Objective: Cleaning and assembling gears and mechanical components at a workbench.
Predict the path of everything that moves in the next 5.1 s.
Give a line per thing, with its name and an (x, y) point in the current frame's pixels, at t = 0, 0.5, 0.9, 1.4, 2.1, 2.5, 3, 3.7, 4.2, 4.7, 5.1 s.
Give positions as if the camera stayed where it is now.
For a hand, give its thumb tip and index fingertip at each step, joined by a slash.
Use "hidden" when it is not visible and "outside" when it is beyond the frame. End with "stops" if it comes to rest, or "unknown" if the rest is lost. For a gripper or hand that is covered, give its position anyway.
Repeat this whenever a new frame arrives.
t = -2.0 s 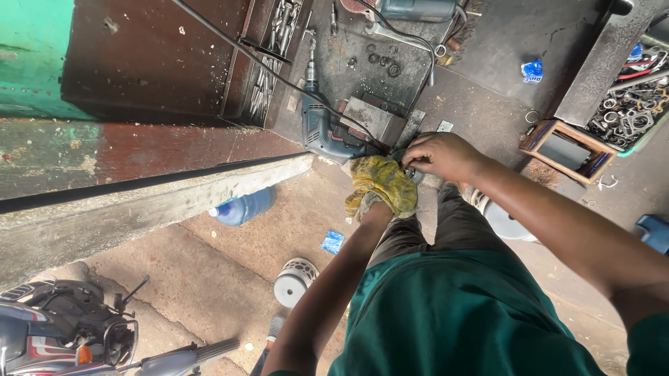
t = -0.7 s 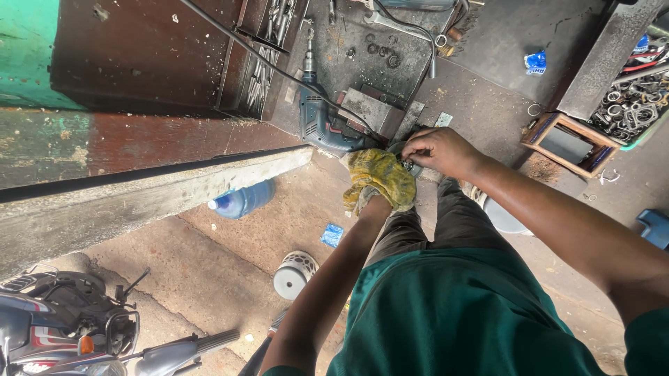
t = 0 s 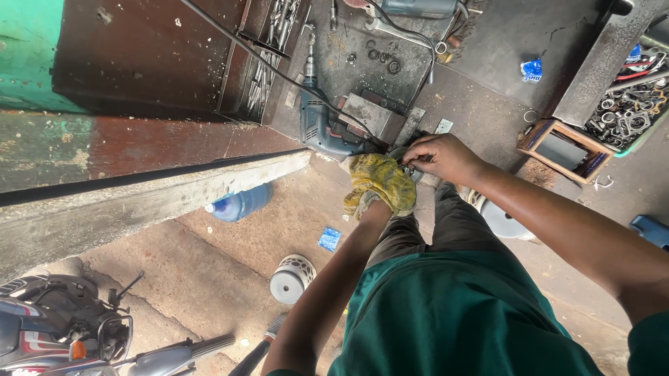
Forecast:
yellow and grey rag: (382, 184) (382, 183) (380, 180) (275, 120) (278, 111) stops
silver combination wrench: (403, 35) (403, 35) (403, 35) (403, 35) (403, 35) (403, 35) (403, 35) (403, 35) (393, 31) (436, 108) (389, 153)
small metal gear: (408, 169) (407, 169) (406, 167) (389, 172) (386, 172) (385, 174) (382, 171) (393, 162) (393, 162) (397, 167) (398, 169)
left hand: (387, 211)/(387, 208) (391, 209)/(390, 206) (377, 198)/(376, 192) (283, 133)/(281, 129) (386, 174)/(376, 168) (385, 175)/(376, 167) (381, 174)/(371, 166) (367, 158)/(382, 145) (373, 164)/(378, 154) (396, 168)/(380, 152) (400, 173)/(383, 154)
right hand: (413, 166)/(404, 161) (410, 164)/(403, 161) (409, 162)/(404, 158) (397, 168)/(391, 163) (394, 167)/(388, 165) (392, 168)/(386, 166) (393, 158)/(386, 154) (417, 28)/(428, 37) (417, 37)/(423, 41) (454, 132)/(443, 128) (414, 171)/(398, 151)

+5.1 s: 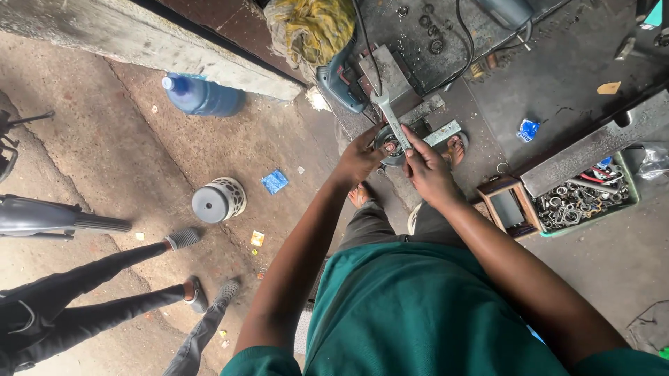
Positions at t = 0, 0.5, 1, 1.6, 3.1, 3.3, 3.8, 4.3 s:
yellow and grey rag: (310, 29) (310, 29) (310, 29) (310, 29) (291, 86) (289, 142) (220, 221) (224, 190)
silver combination wrench: (395, 125) (397, 126) (401, 128) (396, 130) (452, 14) stops
small metal gear: (391, 146) (391, 146) (394, 145) (391, 148) (432, 14) (372, 52) (215, 204) (170, 246)
left hand: (392, 150)/(386, 125) (392, 149)/(386, 124) (395, 148)/(388, 123) (392, 148)/(384, 124) (258, 103)/(270, 89) (249, 139)/(253, 117) (194, 234)/(204, 210) (218, 246)/(207, 217)
right hand: (407, 154)/(404, 128) (409, 156)/(406, 129) (412, 158)/(410, 132) (414, 155)/(412, 129) (425, 28)/(426, 8) (376, 61)/(372, 38) (223, 208)/(199, 182) (194, 258)/(151, 230)

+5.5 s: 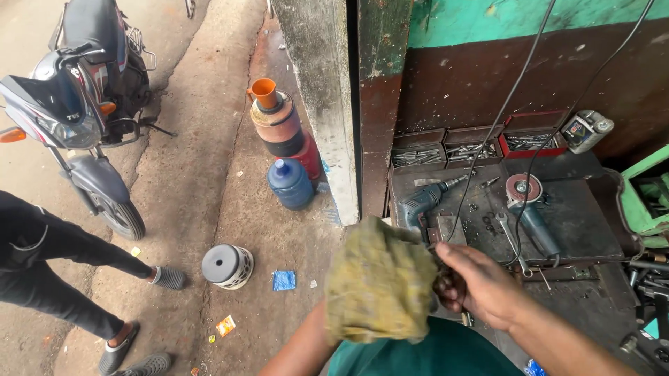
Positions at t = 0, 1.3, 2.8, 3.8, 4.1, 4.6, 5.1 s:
yellow and grey rag: (380, 282) (386, 254) (394, 245) (365, 277) (367, 277) (381, 278) (369, 260)
small metal gear: (439, 261) (435, 254) (437, 254) (417, 264) (420, 265) (433, 263) (478, 259)
left hand: (375, 257)/(392, 256) (382, 317)/(401, 264) (355, 288)/(397, 247) (366, 290)/(369, 264) (381, 314)/(381, 278) (392, 314)/(400, 283) (322, 251)/(352, 242)
right hand: (445, 248)/(432, 265) (436, 266)/(432, 245) (434, 265)/(440, 255) (413, 287)/(410, 248) (419, 286)/(420, 245) (428, 278)/(429, 254) (488, 267)/(458, 254)

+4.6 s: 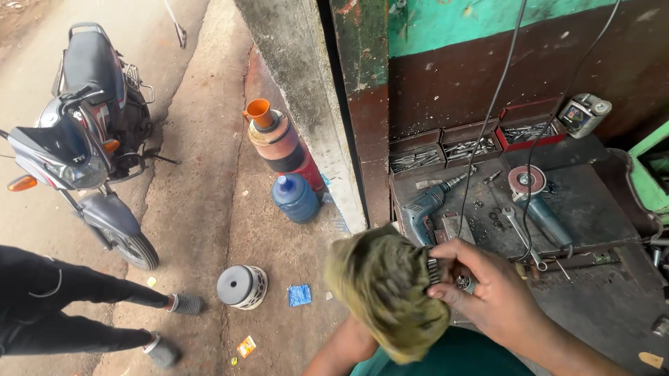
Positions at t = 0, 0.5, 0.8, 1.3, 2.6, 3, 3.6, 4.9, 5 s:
yellow and grey rag: (387, 290) (372, 273) (390, 275) (394, 286) (335, 273) (351, 289) (353, 279) (413, 201) (418, 182)
small metal gear: (436, 270) (480, 263) (463, 267) (439, 289) (366, 280) (366, 276) (363, 276) (518, 300) (512, 288)
left hand: (402, 325)/(408, 292) (326, 268)/(355, 255) (335, 302)/(383, 269) (384, 321)/(406, 296) (317, 305)/(334, 297) (345, 297)/(349, 285) (331, 283)/(350, 275) (427, 131)/(424, 139) (436, 109)/(431, 122)
right hand: (432, 287)/(431, 262) (490, 271)/(460, 259) (487, 276)/(449, 261) (431, 320)/(431, 275) (375, 278)/(363, 268) (373, 276)/(365, 269) (371, 278)/(363, 272) (504, 296)/(519, 294) (498, 282)/(516, 285)

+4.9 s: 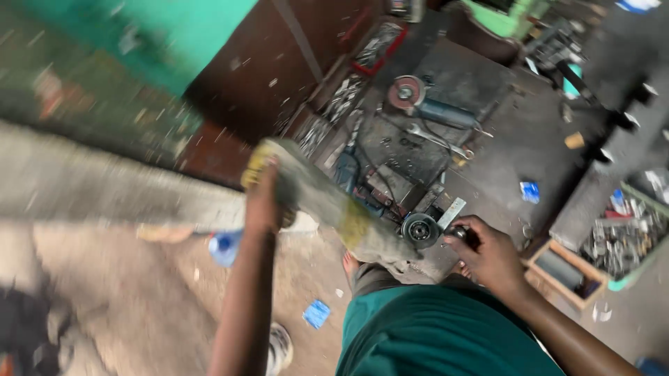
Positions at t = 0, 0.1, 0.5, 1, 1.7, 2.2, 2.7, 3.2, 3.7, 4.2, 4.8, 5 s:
yellow and grey rag: (324, 204) (316, 174) (332, 150) stops
small metal gear: (459, 233) (448, 223) (421, 217) (424, 230) (427, 232) (427, 232) (425, 235) (422, 236) (421, 237) (417, 239) (412, 225) (412, 226)
left hand: (275, 161)/(282, 161) (267, 125)/(276, 132) (371, 207)/(378, 199) (417, 229)/(421, 226) (419, 229)/(422, 227) (420, 228)/(421, 228) (417, 231)/(420, 231) (414, 234)/(413, 230) (415, 237)/(411, 230) (411, 240)/(405, 233) (408, 233)/(405, 220) (410, 238)/(411, 223)
right hand: (448, 240)/(456, 225) (435, 229)/(449, 218) (409, 221)/(428, 223) (425, 238)/(433, 230) (436, 237)/(434, 232) (436, 234)/(435, 231) (433, 237)/(436, 235) (427, 241)/(433, 241) (426, 239)/(435, 240) (420, 241)/(428, 240) (445, 218)/(440, 214) (456, 162)/(457, 157)

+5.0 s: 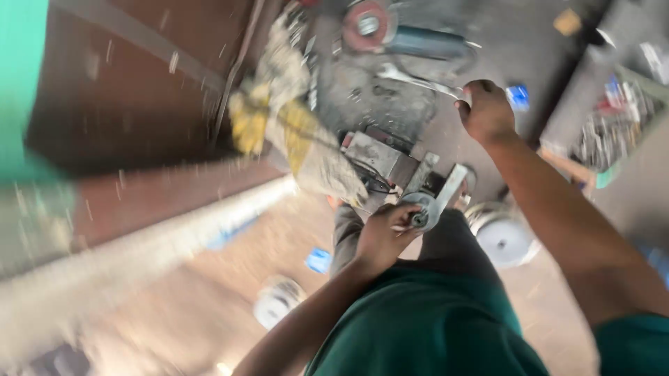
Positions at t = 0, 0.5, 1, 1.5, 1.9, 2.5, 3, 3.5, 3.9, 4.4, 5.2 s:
silver combination wrench: (429, 85) (456, 80) (396, 238) (396, 241) (389, 231) (387, 230) (393, 258) (402, 246) (396, 244) (401, 237) (401, 229)
small metal gear: (418, 218) (414, 222) (410, 225) (408, 231) (413, 226) (412, 220) (411, 226) (411, 226) (414, 226) (414, 221) (414, 221)
left hand: (418, 231)/(415, 210) (425, 229)/(413, 207) (422, 232)/(408, 212) (420, 239)/(410, 221) (423, 233)/(408, 213) (420, 229)/(392, 203) (406, 241)/(389, 214) (410, 239)/(390, 214) (420, 236)/(392, 213) (404, 231)/(393, 206) (407, 226)/(391, 205)
right hand: (459, 102)/(461, 95) (473, 87)/(471, 92) (435, 239)/(439, 234) (434, 238)/(438, 233) (425, 228)/(435, 222) (420, 225)/(426, 218) (431, 245)/(436, 239) (429, 239)/(437, 234) (423, 233)/(432, 228) (431, 231)/(442, 226) (436, 239)/(444, 236)

